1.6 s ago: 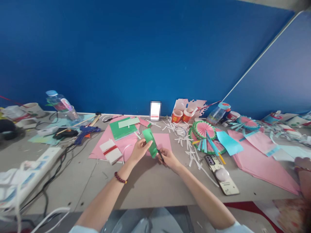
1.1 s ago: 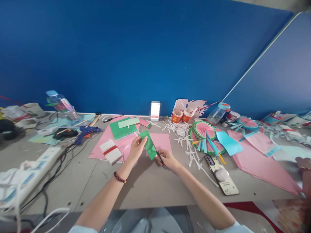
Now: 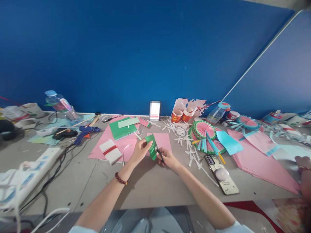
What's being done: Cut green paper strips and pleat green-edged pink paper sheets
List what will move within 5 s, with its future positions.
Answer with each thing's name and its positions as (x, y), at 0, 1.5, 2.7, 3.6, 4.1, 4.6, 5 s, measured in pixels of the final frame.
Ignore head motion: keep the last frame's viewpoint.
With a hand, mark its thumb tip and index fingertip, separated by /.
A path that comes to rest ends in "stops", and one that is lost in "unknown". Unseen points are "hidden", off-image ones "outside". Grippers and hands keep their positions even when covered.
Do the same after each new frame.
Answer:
small green paper piece: (152, 146) (147, 143) (140, 132) (143, 133) stops
left hand: (153, 142)/(150, 147) (145, 136)/(144, 139) (140, 133)/(132, 132) (142, 134)/(135, 129) stops

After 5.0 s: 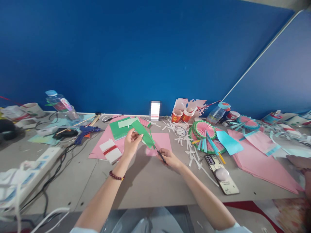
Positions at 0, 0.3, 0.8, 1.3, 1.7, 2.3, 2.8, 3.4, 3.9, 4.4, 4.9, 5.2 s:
small green paper piece: (143, 133) (143, 133) (143, 133) (142, 133) (143, 133) (143, 133) (143, 133) (143, 133) (143, 133) (144, 133) (147, 137) (150, 139)
left hand: (143, 134)/(136, 129) (143, 134)/(136, 129) (143, 134)/(136, 128) (143, 134)/(135, 129) (143, 134)/(135, 129) (143, 134)/(136, 129) (143, 134)/(136, 129) (143, 134)/(136, 128) (143, 134)/(136, 129) (143, 134)/(136, 129) (147, 137)/(141, 132) (150, 140)/(146, 135)

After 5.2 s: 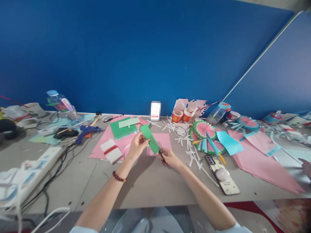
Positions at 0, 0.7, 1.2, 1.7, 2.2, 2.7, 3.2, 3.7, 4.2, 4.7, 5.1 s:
left hand: (150, 140)/(146, 135) (150, 140)/(147, 135) (150, 140)/(146, 134) (150, 140)/(146, 134) (150, 139)/(146, 134) (147, 136)/(146, 141) (150, 139)/(148, 143) (153, 141)/(151, 144) stops

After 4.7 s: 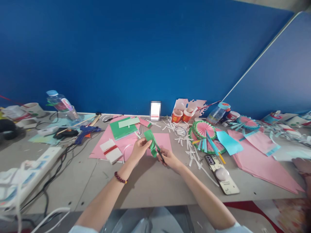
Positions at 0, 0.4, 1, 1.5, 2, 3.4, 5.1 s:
black-handled scissors: (159, 152) (159, 152) (159, 152) (159, 153) (159, 153) (159, 152) (170, 143)
small green paper piece: (151, 143) (151, 143) (151, 143) (151, 142) (151, 144) (151, 145) (127, 131)
left hand: (153, 141)/(151, 144) (153, 141)/(151, 144) (153, 141)/(151, 144) (152, 141)/(150, 144) (150, 138)/(149, 141) (152, 140)/(150, 143) (123, 132)/(121, 135)
right hand: (155, 154)/(159, 155) (156, 154)/(159, 156) (155, 154)/(159, 156) (155, 154)/(160, 156) (155, 155)/(160, 157) (155, 155)/(159, 156) (166, 143)/(170, 148)

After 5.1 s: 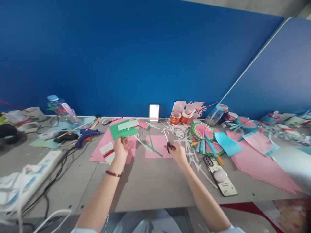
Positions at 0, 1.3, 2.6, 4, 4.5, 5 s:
left hand: (123, 135)/(121, 138) (139, 142)/(139, 142) (161, 167)/(163, 166) (156, 158)/(156, 160) (155, 158)/(155, 161) (155, 155)/(153, 157)
right hand: (165, 145)/(169, 150) (171, 148)/(173, 148) (162, 151)/(156, 151) (160, 149)/(158, 151) (157, 155)/(157, 154) (159, 152)/(159, 155)

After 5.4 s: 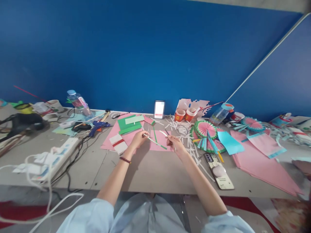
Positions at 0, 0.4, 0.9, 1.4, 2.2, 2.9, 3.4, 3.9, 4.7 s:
left hand: (149, 136)/(150, 136) (149, 136)/(152, 135) (148, 137)/(151, 135) (159, 146)/(161, 141) (156, 148)/(159, 142) (152, 143)/(155, 140) (156, 143)/(157, 135) (153, 142)/(156, 136) (153, 142)/(156, 136)
right hand: (168, 136)/(167, 139) (163, 138)/(164, 137) (164, 139)/(163, 138) (167, 139)/(164, 138) (174, 137)/(171, 136) (161, 144)/(159, 141) (162, 142)/(161, 136) (186, 140)/(185, 138) (165, 137)/(163, 134)

